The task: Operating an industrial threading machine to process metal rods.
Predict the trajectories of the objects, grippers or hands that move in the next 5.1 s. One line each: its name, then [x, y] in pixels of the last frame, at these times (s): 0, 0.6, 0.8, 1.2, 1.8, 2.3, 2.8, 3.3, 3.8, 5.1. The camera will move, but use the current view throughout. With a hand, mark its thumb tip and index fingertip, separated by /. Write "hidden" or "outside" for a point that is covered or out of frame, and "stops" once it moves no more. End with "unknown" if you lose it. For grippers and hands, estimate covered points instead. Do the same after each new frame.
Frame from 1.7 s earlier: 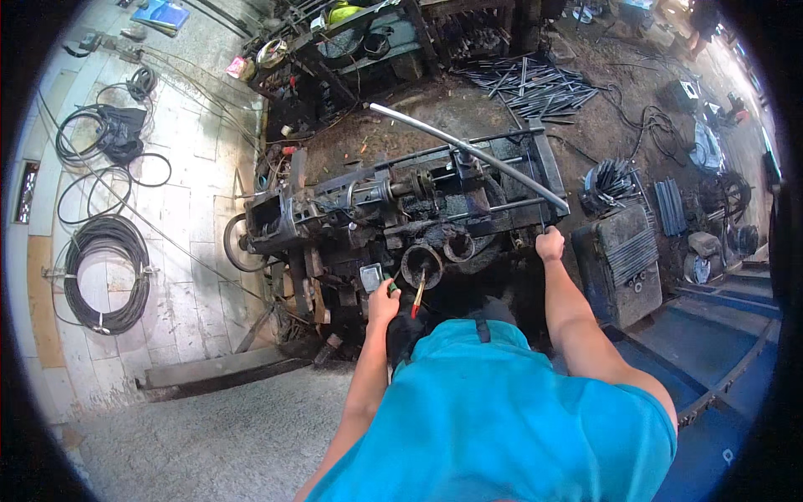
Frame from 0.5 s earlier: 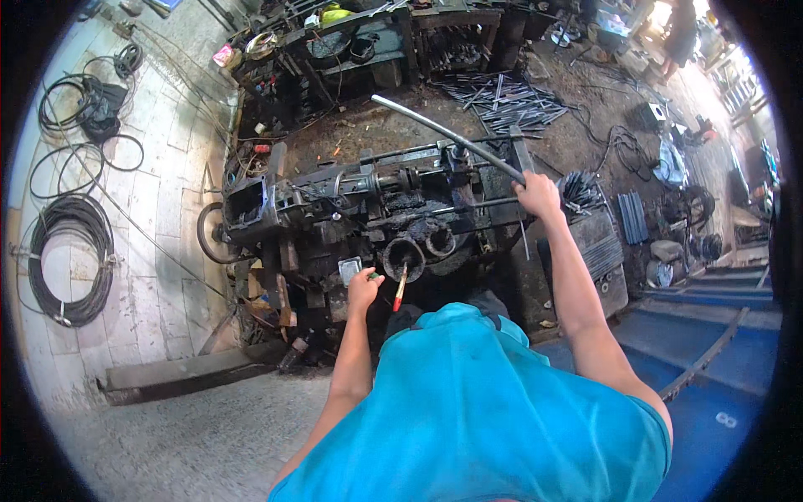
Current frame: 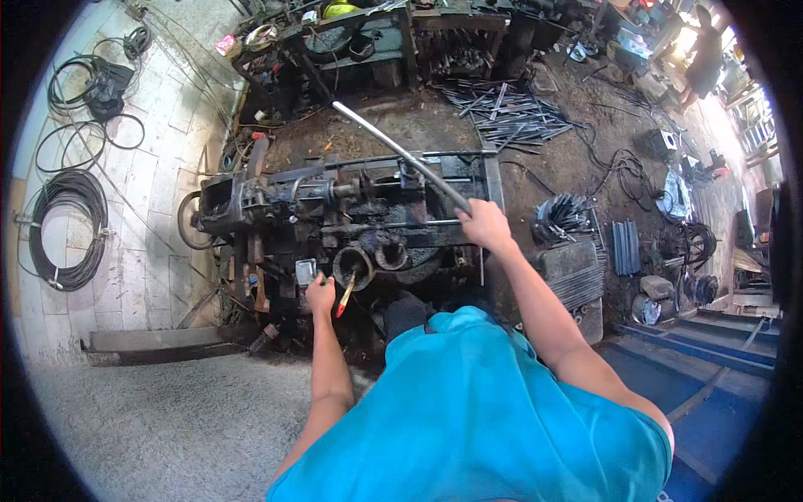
right hand: [457, 211]/[469, 212] [457, 211]/[468, 210] [458, 213]/[469, 212] [462, 210]/[474, 212] [464, 207]/[478, 209] [465, 208]/[480, 210] [466, 209]/[481, 212] [466, 208]/[484, 210] [470, 207]/[486, 208] [474, 209]/[490, 210]

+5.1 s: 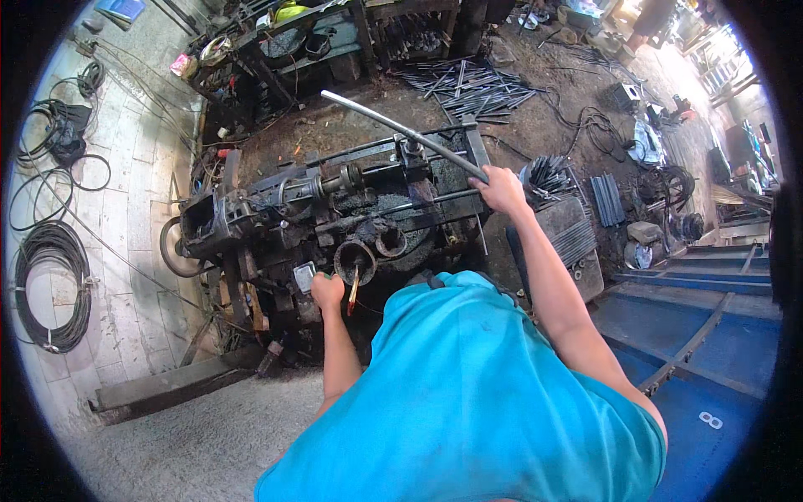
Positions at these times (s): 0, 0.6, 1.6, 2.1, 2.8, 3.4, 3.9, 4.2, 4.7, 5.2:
long silver vise handle bar: [412, 133] [411, 133] [416, 133] [415, 132] [419, 133] [431, 127] [465, 111] [462, 111] [470, 112] [475, 119]
dark steel rebar rod: [385, 166] [385, 166] [387, 166] [389, 165] [391, 166] [425, 160] [462, 152] stops
green machine lever: [326, 277] [327, 277] [327, 278] [327, 277] [327, 277] [323, 280] [332, 292] [333, 295] [339, 289] [339, 289]
sliding iron vise carriage: [414, 161] [415, 160] [419, 160] [418, 159] [421, 161] [431, 157] [467, 148] stops
left hand: [335, 275]/[328, 279] [334, 275]/[327, 278] [337, 275]/[329, 279] [337, 274]/[328, 279] [338, 275]/[328, 279] [332, 288]/[330, 291] [350, 303]/[340, 315] [348, 306]/[339, 315] [273, 202]/[280, 207] [371, 65]/[385, 71]
right hand: [472, 181]/[486, 180] [473, 179]/[486, 178] [476, 181]/[490, 179] [477, 180]/[490, 180] [479, 179]/[492, 180] [499, 180]/[505, 176] [540, 172]/[546, 168] [538, 169]/[547, 167] [551, 169]/[551, 165] [544, 162]/[549, 169]

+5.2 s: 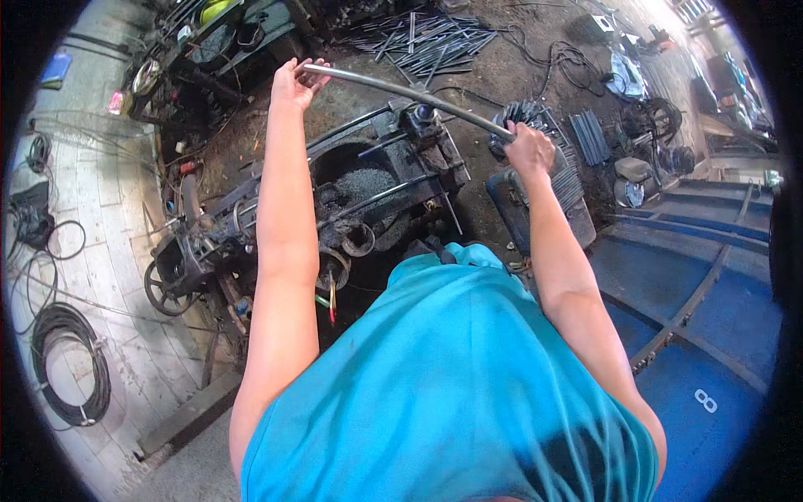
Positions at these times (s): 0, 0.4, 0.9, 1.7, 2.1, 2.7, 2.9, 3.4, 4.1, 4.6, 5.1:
long silver vise handle bar: [420, 97] [432, 99] [426, 99] [420, 101] [431, 122] stops
dark steel rebar rod: [408, 133] [408, 133] [408, 133] [408, 133] [408, 133] [408, 133] [408, 135] [469, 122] [538, 128] [526, 139] [516, 158]
left hand: [292, 60]/[309, 62] [304, 59]/[303, 62] [282, 83]/[282, 86] [350, 321]/[358, 306] [351, 311]/[363, 296] [393, 304]/[400, 295] [396, 309]/[401, 301] [373, 266]/[375, 258] [417, 99]/[443, 87] [446, 56]/[491, 37] [443, 67]/[495, 43]
right hand: [511, 128]/[519, 134] [510, 129]/[516, 138] [505, 115]/[509, 119] [535, 82]/[539, 73] [508, 129]/[503, 129] [427, 133]/[423, 129] [423, 138]/[420, 137] [485, 124]/[482, 121] [572, 140]/[561, 144] [593, 154]/[584, 148] [601, 165]/[593, 154]

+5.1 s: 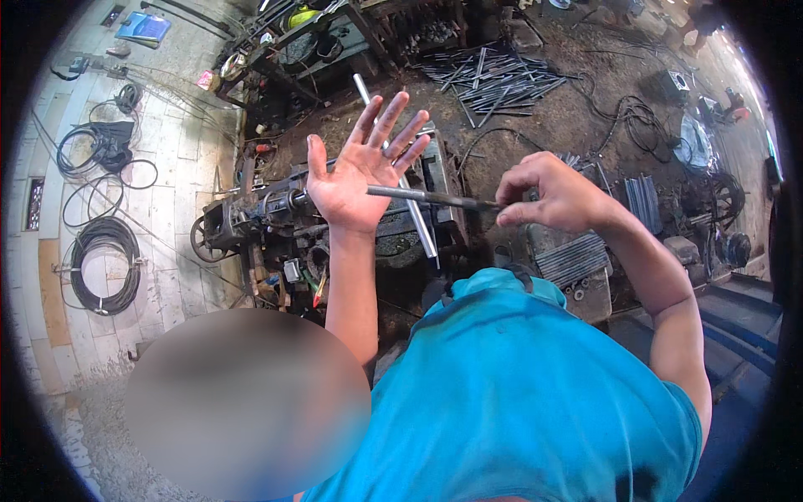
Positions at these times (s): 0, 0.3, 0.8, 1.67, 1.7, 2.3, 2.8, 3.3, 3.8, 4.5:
dark steel rebar rod: [467, 203] [473, 192] [494, 158] [600, 192] [600, 193] [610, 187] stops
left hand: [309, 131]/[384, 97] [343, 143]/[413, 122] [411, 154]/[481, 155] [499, 168]/[531, 175] [505, 172]/[535, 180] [529, 203]/[540, 217] [560, 238]/[559, 247] [549, 245]/[544, 253] [535, 240]/[532, 247] [506, 230]/[505, 234]
right hand: [503, 219]/[505, 207] [497, 205]/[491, 218] [508, 152]/[496, 162] [599, 185]/[598, 185] [599, 183]/[599, 184] [563, 228]/[565, 232] [568, 260]/[574, 250] [549, 261]/[550, 252] [549, 253]/[549, 251] [555, 251]/[556, 246]

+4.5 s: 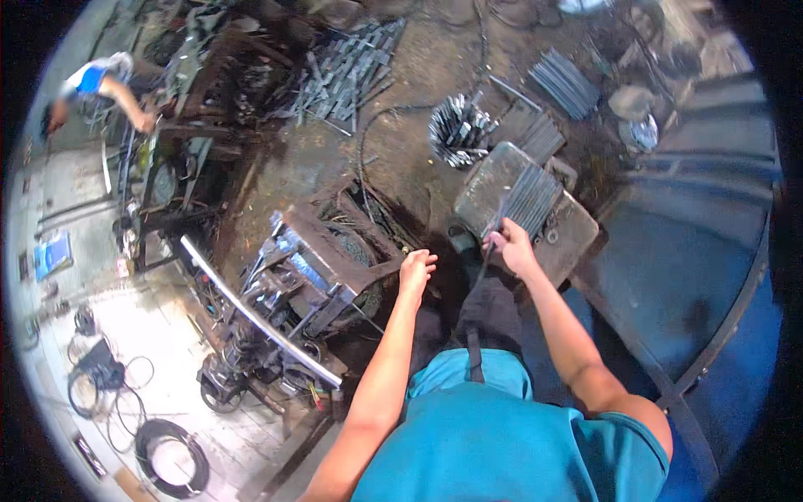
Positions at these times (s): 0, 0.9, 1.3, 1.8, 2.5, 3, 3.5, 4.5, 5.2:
long silver vise handle bar: [251, 316] [251, 316] [251, 316] [251, 316] [265, 297] [267, 300] [267, 290] [293, 254] [293, 254]
dark steel rebar rod: [492, 238] [281, 375] [277, 387] [263, 391] [341, 236] [332, 240] [298, 263] [302, 257] [313, 243]
left hand: [425, 251]/[429, 252] [274, 433]/[307, 418] [271, 438]/[294, 421] [234, 408]/[240, 381] [270, 310]/[253, 306] [282, 311]/[251, 299] [281, 315]/[251, 299] [279, 286]/[278, 281] [285, 281]/[287, 278]
right hand: [491, 237]/[489, 230] [232, 237]/[139, 261] [205, 284]/[137, 286] [309, 337]/[283, 306] [381, 218]/[390, 212] [358, 220]/[366, 214] [328, 237]/[324, 230] [339, 215]/[329, 207] [356, 205]/[357, 182]

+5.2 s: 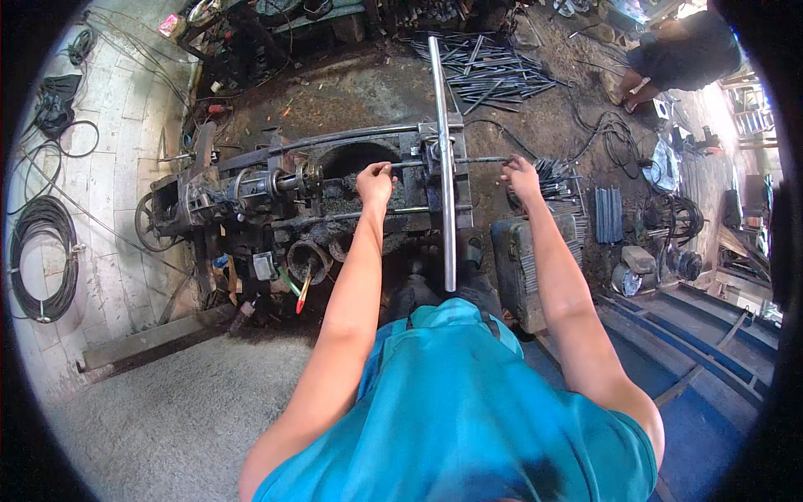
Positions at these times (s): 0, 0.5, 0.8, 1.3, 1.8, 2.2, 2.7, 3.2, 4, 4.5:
long silver vise handle bar: [445, 153] [445, 153] [443, 154] [429, 142] [446, 144] [441, 157] [439, 146] [446, 133] [436, 138] [416, 152]
left hand: [387, 166]/[389, 165] [384, 166]/[386, 167] [384, 165]/[385, 167] [383, 167]/[386, 167] [387, 163]/[390, 164] [387, 164]/[389, 163] [385, 162]/[388, 164] [385, 162]/[390, 162] [361, 161]/[364, 158] [319, 75]/[322, 81]
right hand: [505, 168]/[510, 155] [466, 151]/[442, 127] [454, 152]/[429, 133] [437, 154]/[451, 141] [467, 117]/[491, 126] [478, 125]/[495, 131] [485, 121]/[489, 100] [500, 207]/[510, 194] [499, 221]/[507, 225] [488, 224]/[495, 234]

